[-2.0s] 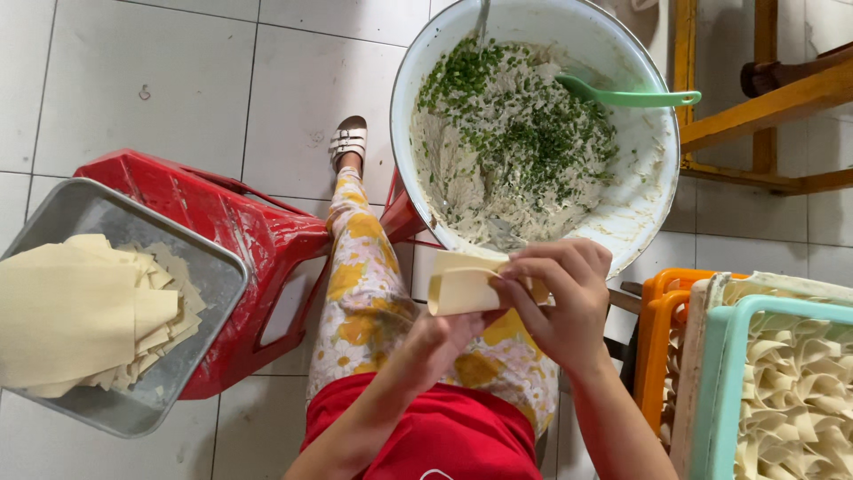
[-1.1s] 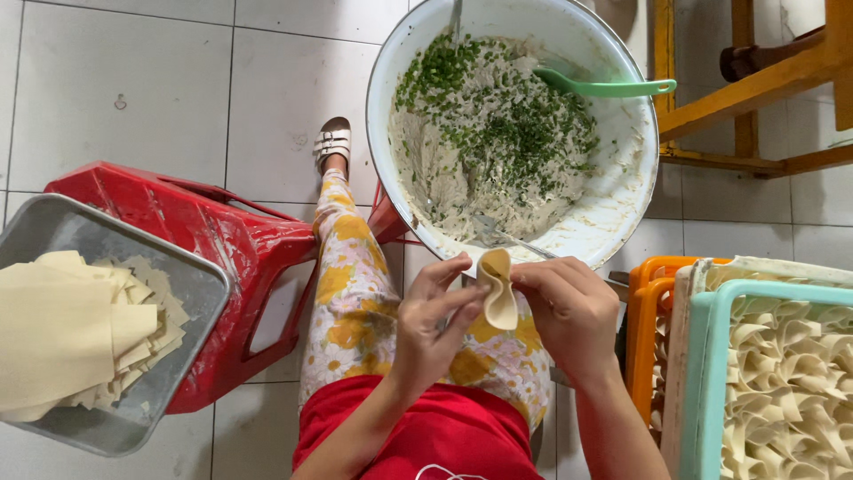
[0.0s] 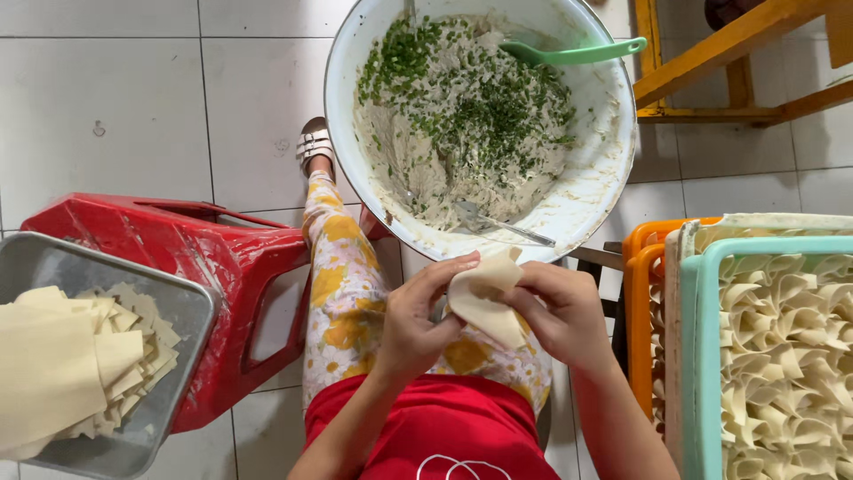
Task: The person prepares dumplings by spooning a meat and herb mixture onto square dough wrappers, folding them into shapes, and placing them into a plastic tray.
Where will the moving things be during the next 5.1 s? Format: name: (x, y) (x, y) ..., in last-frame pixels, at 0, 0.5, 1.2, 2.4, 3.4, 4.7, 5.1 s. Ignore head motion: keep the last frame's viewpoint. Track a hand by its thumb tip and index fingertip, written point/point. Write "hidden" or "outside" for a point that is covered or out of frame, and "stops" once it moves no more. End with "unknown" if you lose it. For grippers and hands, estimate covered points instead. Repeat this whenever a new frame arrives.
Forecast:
square dough wrapper (dumpling): (488, 295) (482, 291) (500, 292) (545, 337) outside outside outside
left hand: (477, 311)/(473, 270) (458, 290)/(475, 263) (485, 323)/(474, 272) (491, 320)/(521, 303) (799, 445)/(838, 443) outside outside
right hand: (499, 306)/(498, 293) (505, 289)/(490, 279) (485, 309)/(486, 297) (560, 362)/(545, 349) outside outside outside

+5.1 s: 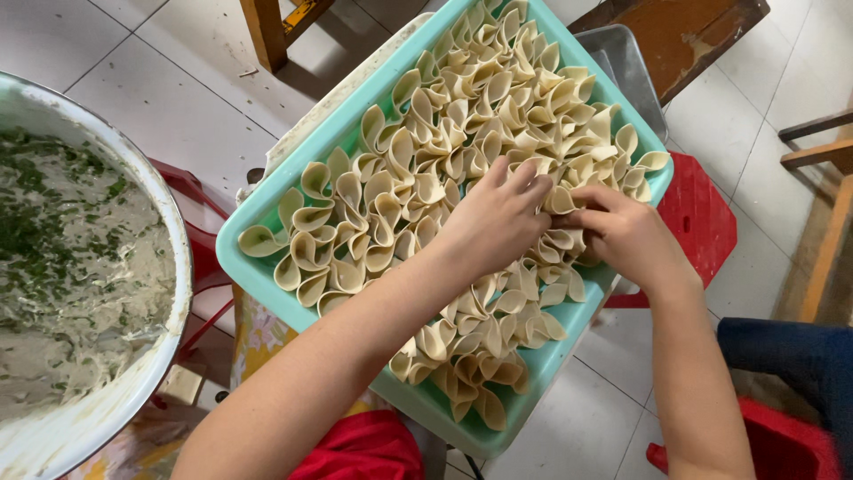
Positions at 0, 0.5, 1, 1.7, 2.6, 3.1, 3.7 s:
teal plastic tray: (450, 213) (450, 213) (450, 213) (468, 230) (488, 181) (480, 177) (429, 236)
left hand: (540, 230)/(541, 224) (539, 263)/(555, 232) (368, 317)/(368, 253) (351, 361)/(315, 305) (337, 295)/(296, 251) (337, 302)/(291, 250) (343, 309)/(254, 252)
right hand: (582, 229)/(571, 226) (581, 234)/(574, 223) (663, 290)/(655, 278) (620, 288)/(603, 280) (743, 99)/(716, 125) (765, 110)/(749, 133) (596, 271)/(585, 281)

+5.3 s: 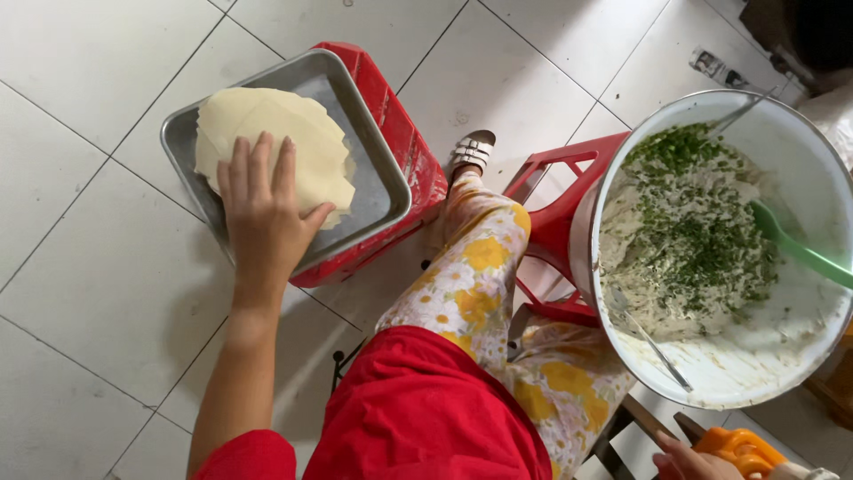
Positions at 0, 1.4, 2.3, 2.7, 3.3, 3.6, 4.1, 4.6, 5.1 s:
square dough wrapper (dumpling): (273, 149) (477, 275) (606, 316) (591, 296) (544, 252) (553, 257) (582, 288) (604, 298) (663, 356)
small metal spoon: (649, 340) (612, 340) (606, 354) (645, 338) (606, 323) (610, 323) (595, 323) (655, 329) (652, 328)
left hand: (331, 212)/(289, 152) (461, 271)/(472, 258) (588, 278)/(615, 291) (569, 264)/(587, 267) (524, 224)/(536, 223) (535, 227)/(545, 227) (558, 253)/(579, 256) (578, 259)/(604, 263) (616, 311)/(659, 336)

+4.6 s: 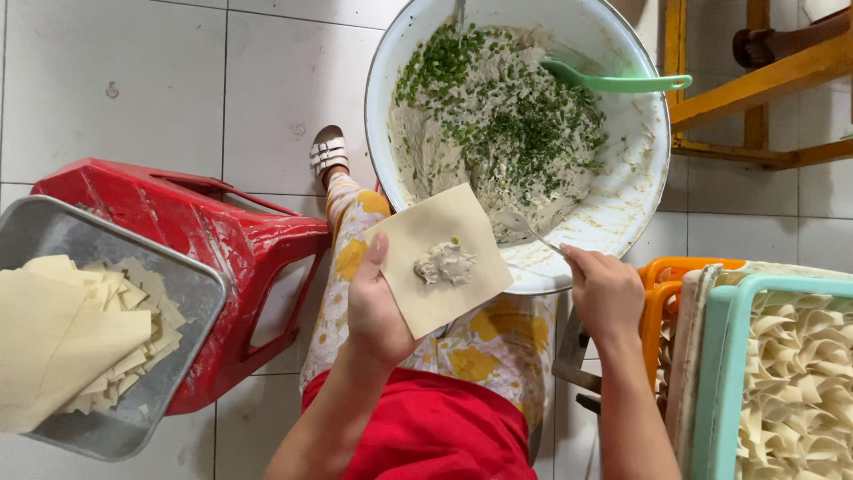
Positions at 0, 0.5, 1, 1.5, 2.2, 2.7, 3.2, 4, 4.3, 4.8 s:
square dough wrapper (dumpling): (437, 260) (491, 295) (481, 307) (544, 305) (572, 312) (539, 315) (522, 316) (566, 358) (590, 379) outside
left hand: (386, 245)/(423, 226) (431, 279)/(498, 266) (500, 332)/(508, 304) (529, 340)/(540, 320) (555, 367)/(551, 286) (528, 343)/(534, 295) (495, 307)/(509, 291) (539, 339)/(551, 324) (568, 353)/(587, 342) outside
right hand: (570, 264)/(565, 258) (519, 332)/(513, 323) (522, 308)/(530, 309) (563, 306)/(564, 310) (568, 296)/(578, 293) (555, 326)/(560, 312) (529, 324)/(519, 323) (570, 361)/(577, 342) (578, 388)/(580, 378) outside

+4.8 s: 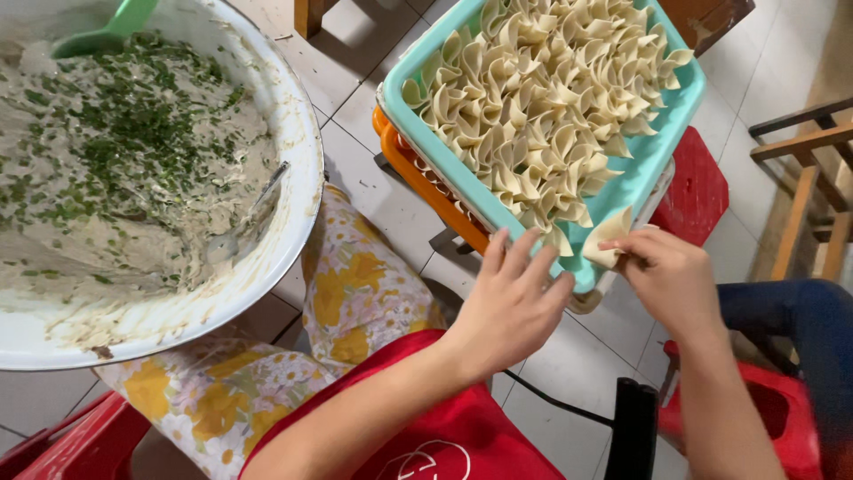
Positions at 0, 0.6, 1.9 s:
square dough wrapper (dumpling): (608, 239) (587, 217) hidden
left hand: (555, 294)/(557, 286) (571, 230)/(566, 230) outside
right hand: (622, 257)/(606, 251) (588, 257)/(588, 258) (258, 384)/(265, 375)

